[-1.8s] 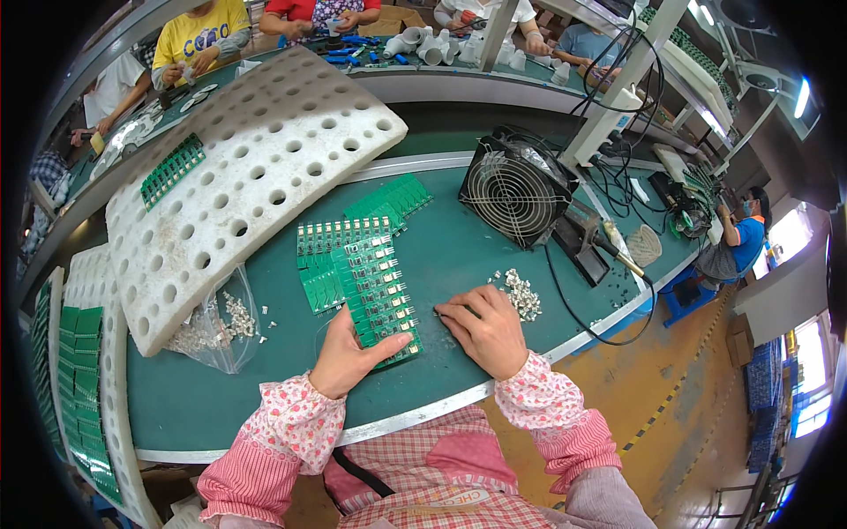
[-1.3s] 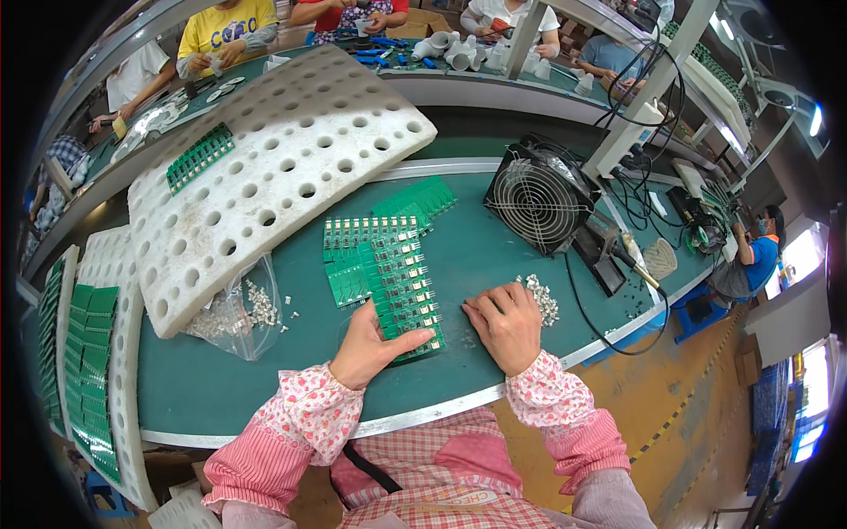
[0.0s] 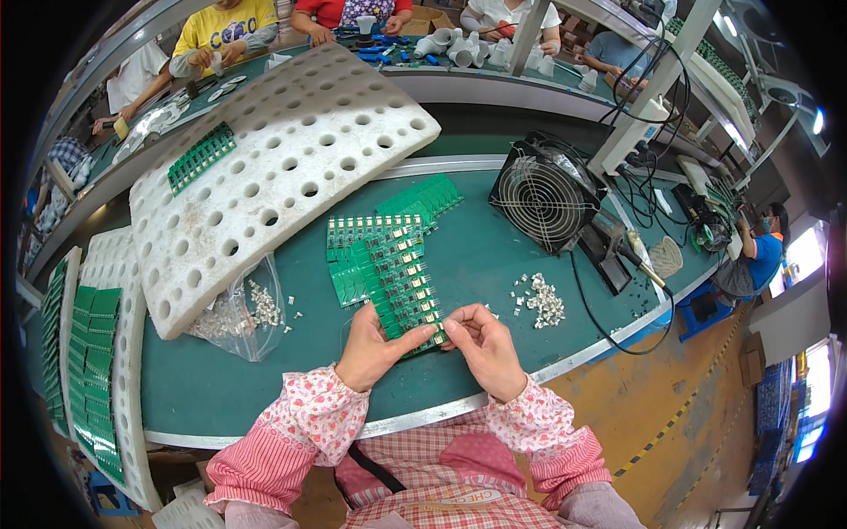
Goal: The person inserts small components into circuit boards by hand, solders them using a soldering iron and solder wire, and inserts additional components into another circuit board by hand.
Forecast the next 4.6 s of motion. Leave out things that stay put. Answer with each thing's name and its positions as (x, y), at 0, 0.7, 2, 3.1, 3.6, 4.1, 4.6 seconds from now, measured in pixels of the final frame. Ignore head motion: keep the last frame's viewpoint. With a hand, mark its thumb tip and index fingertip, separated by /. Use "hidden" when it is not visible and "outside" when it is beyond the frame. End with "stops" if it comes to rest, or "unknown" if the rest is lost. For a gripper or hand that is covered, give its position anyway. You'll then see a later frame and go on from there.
small metal connector: hidden hidden hidden (472, 319) (449, 338) stops
right hand: (448, 323)/(447, 322) (438, 324)/(442, 323) (497, 304)/(502, 298) (486, 329)/(483, 319) (457, 338)/(456, 336) stops

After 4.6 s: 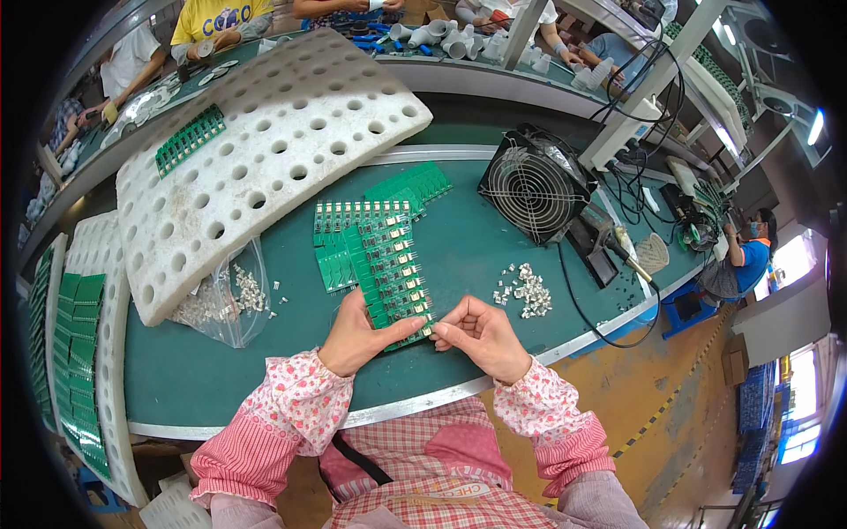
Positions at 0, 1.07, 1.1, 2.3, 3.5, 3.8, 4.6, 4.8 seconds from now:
green circuit board panel with connectors: (390, 282) (435, 331) (434, 335) (429, 348) (431, 369) stops
soldering iron with black and gold handle: (618, 250) (618, 250) (618, 250) (618, 250) (618, 250) (618, 250) (629, 329) (588, 378)
thin solder wire: hidden (342, 313) (343, 322) (343, 346) (348, 376) (341, 378) (426, 398) (425, 400)
left hand: (421, 324)/(415, 290) (369, 359)/(363, 317) (366, 362)/(362, 325) (360, 363)/(364, 351) (383, 389)/(381, 360) (383, 379)/(376, 353) (462, 398)/(455, 399) (462, 398)/(457, 400)
right hand: (440, 327)/(444, 326) (488, 355)/(491, 339) (488, 357)/(490, 340) (482, 354)/(482, 338) (485, 385)/(484, 356) (535, 351)/(548, 318) (649, 323)/(630, 317) (569, 380)/(577, 371)

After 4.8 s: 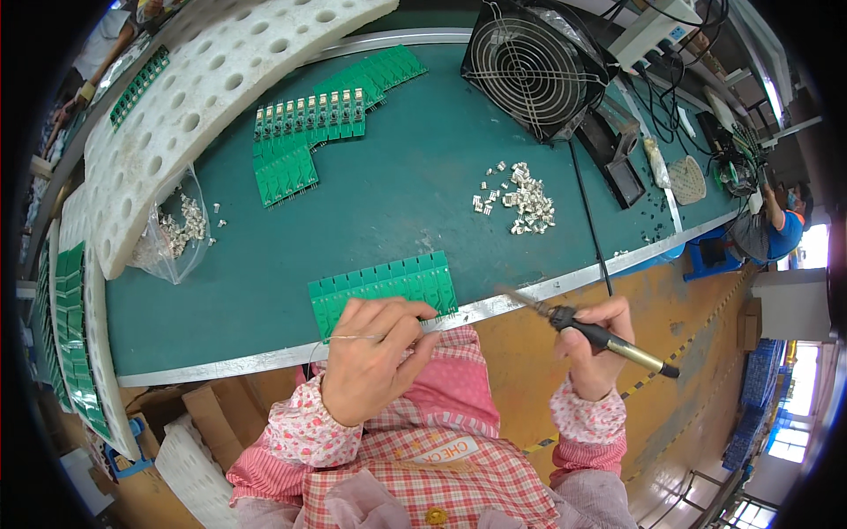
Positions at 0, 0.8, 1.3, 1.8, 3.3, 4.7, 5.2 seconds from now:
soldering iron with black and gold handle: (592, 333) (556, 332) (563, 341) (547, 340) (535, 349) hidden (517, 352)
thin solder wire: (376, 337) (385, 334) (377, 335) (377, 334) (365, 335) (352, 335) (352, 334)
left hand: (426, 336)/(415, 340) (431, 331)/(424, 333) (428, 337)/(414, 337) (428, 334)/(413, 336) (414, 339)/(400, 339) (401, 342)/(388, 341) (402, 342)/(388, 340)
right hand: (568, 328)/(581, 316) (538, 326)/(554, 317) (547, 334)/(564, 322) (526, 332)/(542, 323) (511, 343)/(528, 332) unknown

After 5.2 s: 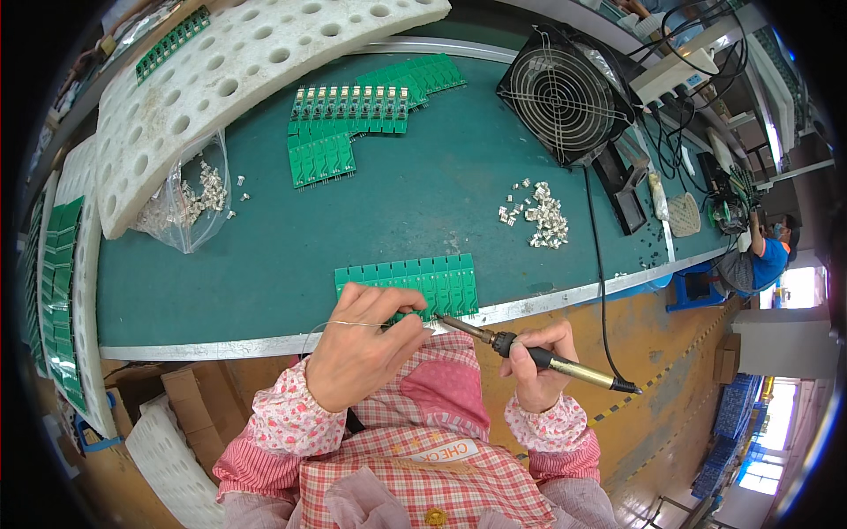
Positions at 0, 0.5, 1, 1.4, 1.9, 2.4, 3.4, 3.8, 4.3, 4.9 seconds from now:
soldering iron with black and gold handle: (532, 353) (535, 338) (534, 345) (540, 350) (523, 350) (521, 356) (483, 364) (518, 359) (512, 358) (523, 356)
thin solder wire: (371, 325) (366, 323) (371, 321) (361, 335) (361, 332) (366, 330) (337, 379) (327, 341) (332, 336) (322, 336)
left hand: (419, 337)/(409, 334) (418, 335)/(405, 334) (420, 335)/(408, 333) (411, 345)/(399, 336) (399, 338)/(396, 333) (402, 337)/(401, 330) (377, 379)/(355, 382) (374, 348)/(365, 353) (381, 342)/(369, 347) (371, 341)/(362, 350)
right hand: (511, 347)/(526, 340) (519, 330)/(532, 327) (516, 338)/(531, 332) (521, 341)/(537, 335) (503, 345)/(520, 334) (501, 349)/(518, 341) (456, 374)/(452, 360) (506, 352)/(519, 343) (500, 350)/(511, 342) (513, 347)/(525, 341)

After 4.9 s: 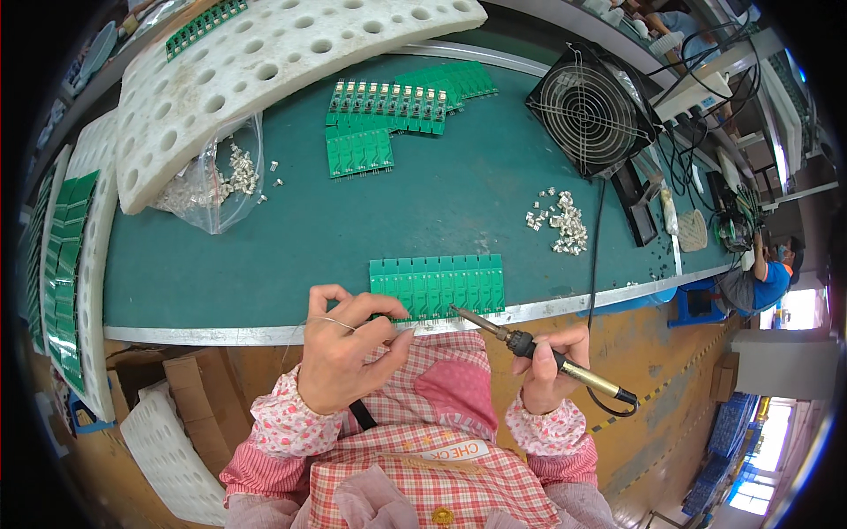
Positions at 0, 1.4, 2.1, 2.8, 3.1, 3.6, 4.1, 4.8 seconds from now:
soldering iron with black and gold handle: (544, 354) (522, 359) (511, 357) (513, 360) (511, 359) (497, 360) (506, 360) (483, 365)
thin solder wire: (351, 327) (352, 328) (347, 325) (342, 328) (334, 328) (339, 325) (329, 325) (326, 325)
left hand: (399, 334)/(391, 342) (399, 336)/(386, 342) (390, 337)/(379, 342) (389, 341)/(379, 344) (380, 340)/(372, 341) (381, 335)/(371, 338) (374, 339)/(367, 340) (366, 338)/(360, 336)
right hand: (536, 345)/(546, 340) (509, 351)/(523, 344) (496, 348)/(508, 341) (500, 351)/(513, 345) (502, 349)/(513, 341) (482, 351)/(495, 345) (496, 352)/(510, 344) (467, 352)/(480, 348)

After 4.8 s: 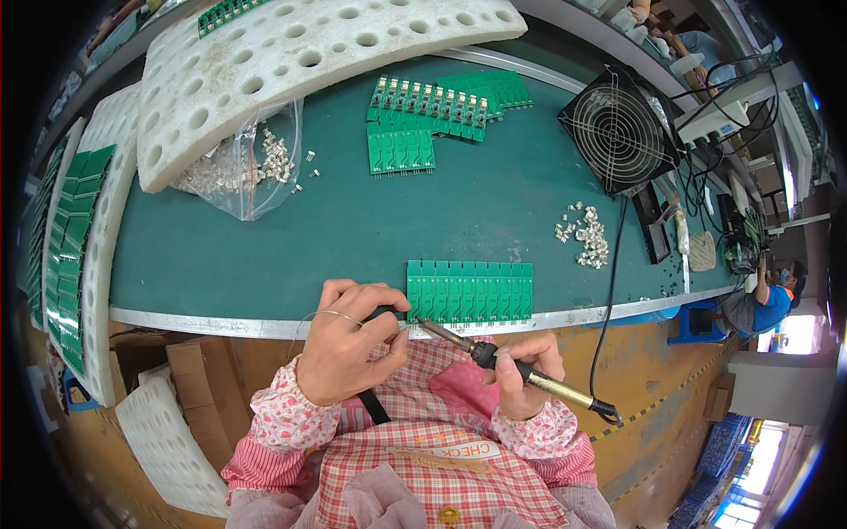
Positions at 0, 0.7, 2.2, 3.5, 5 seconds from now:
green circuit board panel with connectors: (236, 11) (236, 11) outside (493, 214) (448, 244)
soldering iron with black and gold handle: (512, 368) (561, 345) (624, 322) (677, 232) hidden
left hand: (396, 336)/(392, 334) (389, 332)/(377, 337) (266, 9)/outside (457, 226)/(462, 179) (489, 224)/(495, 202)
right hand: (495, 355)/(507, 351) (556, 335)/(564, 325) (623, 318)/(621, 310) (663, 245)/(655, 237) (561, 339)/(579, 337)

